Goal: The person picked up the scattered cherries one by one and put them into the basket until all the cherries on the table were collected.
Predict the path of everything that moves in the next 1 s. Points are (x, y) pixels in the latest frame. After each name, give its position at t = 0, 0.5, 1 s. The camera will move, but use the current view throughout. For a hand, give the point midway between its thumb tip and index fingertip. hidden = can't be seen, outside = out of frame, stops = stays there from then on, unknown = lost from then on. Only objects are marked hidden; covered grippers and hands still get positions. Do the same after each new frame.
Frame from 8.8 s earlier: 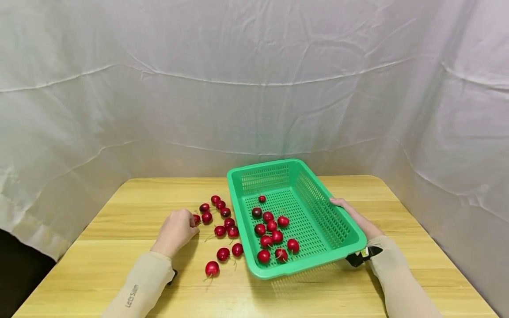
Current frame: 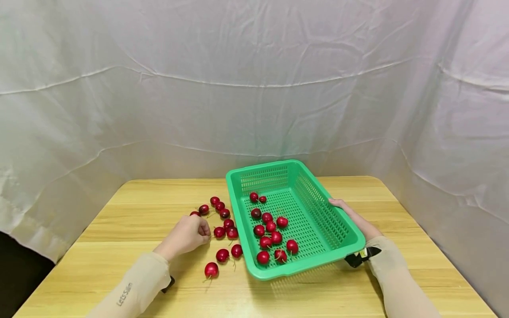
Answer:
red cherry: (220, 232) (217, 227) (215, 193)
left hand: (210, 240) (207, 234) (207, 203)

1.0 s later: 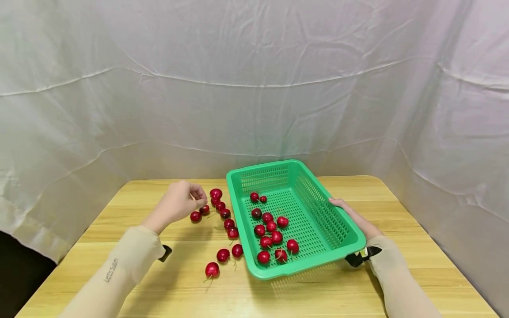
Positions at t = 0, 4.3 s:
red cherry: (216, 193) (280, 213)
left hand: (207, 203) (198, 212)

